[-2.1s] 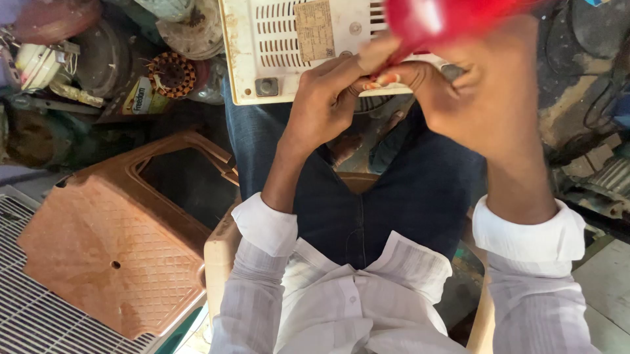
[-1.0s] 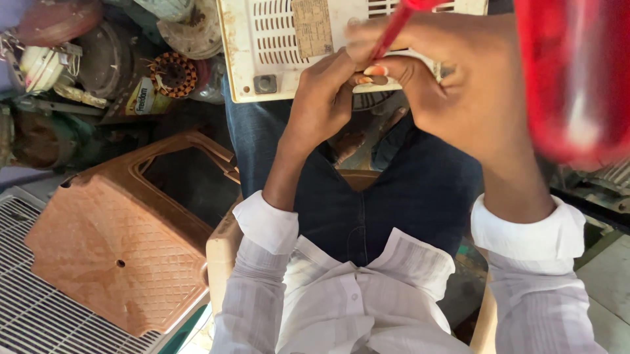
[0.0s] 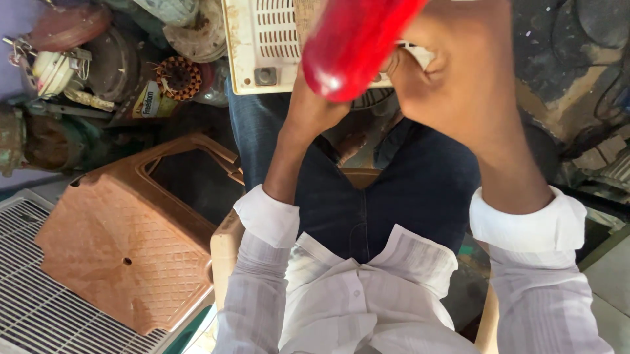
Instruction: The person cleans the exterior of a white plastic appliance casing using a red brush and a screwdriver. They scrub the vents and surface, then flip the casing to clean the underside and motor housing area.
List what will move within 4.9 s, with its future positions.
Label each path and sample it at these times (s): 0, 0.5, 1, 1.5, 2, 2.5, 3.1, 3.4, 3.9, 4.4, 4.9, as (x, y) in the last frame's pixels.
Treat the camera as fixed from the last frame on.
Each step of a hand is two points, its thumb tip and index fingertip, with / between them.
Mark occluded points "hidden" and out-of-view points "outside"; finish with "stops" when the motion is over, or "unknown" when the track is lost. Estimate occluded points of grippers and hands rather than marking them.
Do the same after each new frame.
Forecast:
white plastic appliance casing: (290, 34) (318, 28) (312, 28) (325, 25) (319, 34) (327, 24) (325, 22) (330, 24) (331, 22) (333, 21) (339, 18)
red T-handle screwdriver: (359, 39) (425, 49) (362, 21) (400, 16) (392, 20) (403, 19) (388, 21) (393, 20) (385, 20) (388, 19) (392, 38)
left hand: (357, 80)/(356, 54) (358, 70)/(369, 55) (360, 61)/(364, 47) (371, 74)/(368, 46) (347, 73)/(365, 34) (361, 69)/(370, 48) (344, 74)/(363, 49) (364, 71)/(368, 58) (366, 74)/(366, 57) (364, 67)/(367, 44) (370, 66)/(372, 48)
right hand: (386, 49)/(372, 37) (370, 39)/(406, 19) (353, 70)/(369, 43) (365, 58)/(393, 31) (360, 65)/(375, 47) (368, 64)/(387, 43) (351, 75)/(374, 46) (362, 58)/(386, 34) (365, 50)/(392, 35) (380, 39)/(403, 32) (427, 15)/(444, 20)

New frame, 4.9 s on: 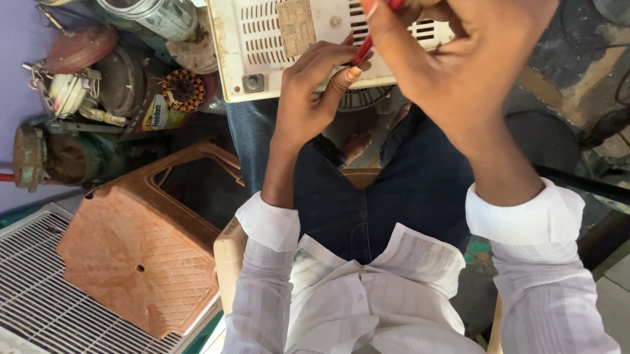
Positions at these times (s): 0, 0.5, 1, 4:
white plastic appliance casing: (325, 26) (335, 39) (341, 41) (298, 58)
red T-handle screwdriver: (369, 41) (451, 30) (503, 23) hidden
left hand: (360, 69)/(360, 51) (216, 63)/(207, 50) (237, 66)/(222, 60) (261, 46)/(250, 16)
right hand: (401, 16)/(418, 19) (603, 1)/(594, 3) (498, 24)/(485, 39) unknown

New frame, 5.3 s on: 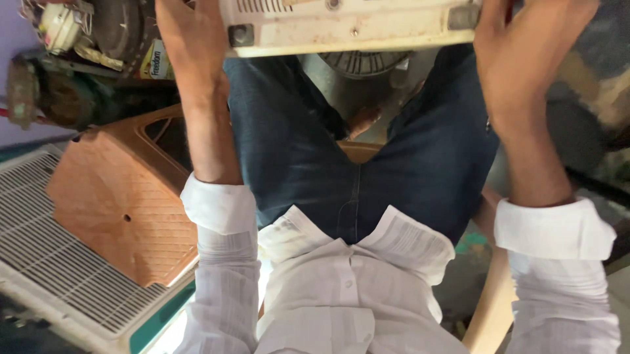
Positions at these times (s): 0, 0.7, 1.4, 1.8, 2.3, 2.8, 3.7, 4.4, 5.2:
white plastic appliance casing: (349, 20) (346, 12) (347, 16) (338, 24) (341, 26) (354, 23) (353, 41) (319, 37) (339, 24)
red T-handle screwdriver: hidden outside outside outside outside outside (514, 117) (350, 34) outside
left hand: outside (211, 36)/(225, 19) (327, 54)/(309, 30) (321, 42)/(312, 29) (334, 43)/(317, 37) (338, 42)/(314, 42) (329, 48)/(306, 36) (328, 55)/(306, 42) (305, 54)/(316, 70)

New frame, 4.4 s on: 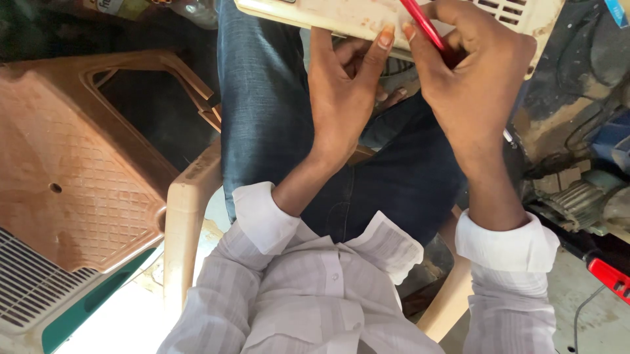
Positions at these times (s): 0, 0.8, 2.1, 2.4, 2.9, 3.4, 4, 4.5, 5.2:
white plastic appliance casing: (379, 16) (406, 9) (396, 31) (392, 30) (396, 10) (394, 17) (393, 33) (396, 58) (397, 61)
red T-handle screwdriver: (425, 25) (525, 5) hidden hidden hidden hidden hidden hidden hidden
left hand: (387, 39)/(357, 16) (362, 30)/(357, 49) (343, 85)/(334, 88) (332, 84)/(319, 84) (308, 42)/outside (304, 41)/(260, 7) (303, 49)/(261, 11) (306, 54)/(264, 18) (310, 52)/(266, 13)
right hand: (414, 21)/(425, 15) (503, 24)/(502, 27) (542, 61)/(514, 67) (544, 67)/(515, 66) (534, 67)/(514, 67) (531, 78)/(508, 80) (502, 104)/(516, 104) (557, 150)/(536, 173) (557, 160)/(536, 187)

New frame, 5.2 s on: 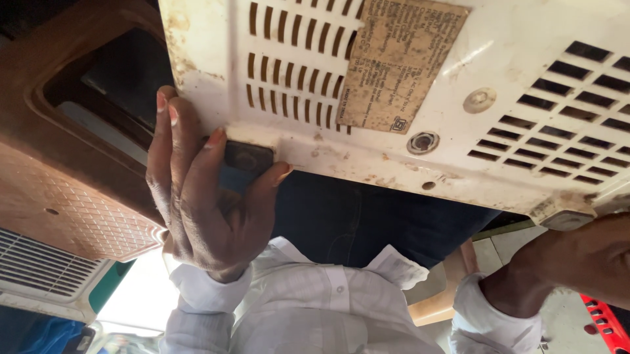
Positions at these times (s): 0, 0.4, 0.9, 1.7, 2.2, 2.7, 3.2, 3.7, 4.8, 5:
white plastic appliance casing: (433, 96) (431, 91) (419, 79) (414, 68) (418, 84) (432, 70) (425, 142) (403, 145) (420, 62) (417, 60)
red T-handle screwdriver: hidden hidden hidden outside outside outside outside (426, 155) (396, 134) (390, 133)
left hand: (292, 160)/(215, 134) (285, 160)/(209, 131) (263, 170)/(185, 149) (255, 159)/(185, 147) (264, 171)/(201, 159) (269, 166)/(199, 146) (286, 200)/(184, 213) (363, 237)/(360, 241) (384, 184)/(379, 182) (381, 181)/(377, 182)
right hand: outside/(598, 244) outside/(591, 235) outside/(624, 210) outside outside outside outside (438, 202)/(463, 209) (409, 177)/(426, 175) (408, 181)/(421, 173)

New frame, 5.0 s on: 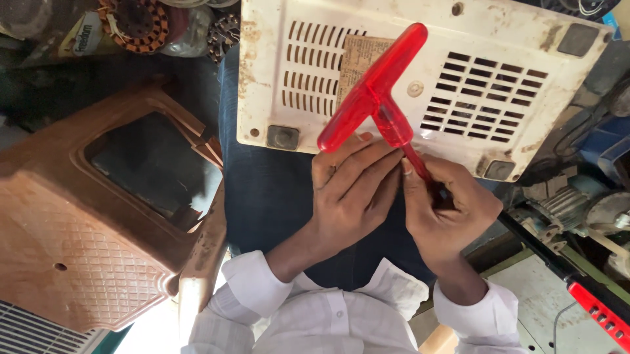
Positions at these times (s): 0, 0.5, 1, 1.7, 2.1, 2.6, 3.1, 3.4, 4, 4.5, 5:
white plastic appliance casing: (413, 81) (413, 81) (413, 75) (413, 63) (419, 61) (421, 60) (418, 58) (417, 58) (420, 53) stops
red T-handle screwdriver: (398, 133) (405, 130) outside outside outside outside outside outside outside outside outside
left hand: (396, 165)/(398, 150) (401, 165)/(404, 151) outside outside outside outside outside outside outside outside (410, 8)/outside
right hand: (413, 164)/(421, 157) (417, 164)/(427, 153) outside/(613, 149) (616, 130)/(592, 127) (612, 129)/(590, 130) (611, 128)/(590, 132) (611, 131)/(590, 131) (624, 135)/(604, 135) outside outside outside

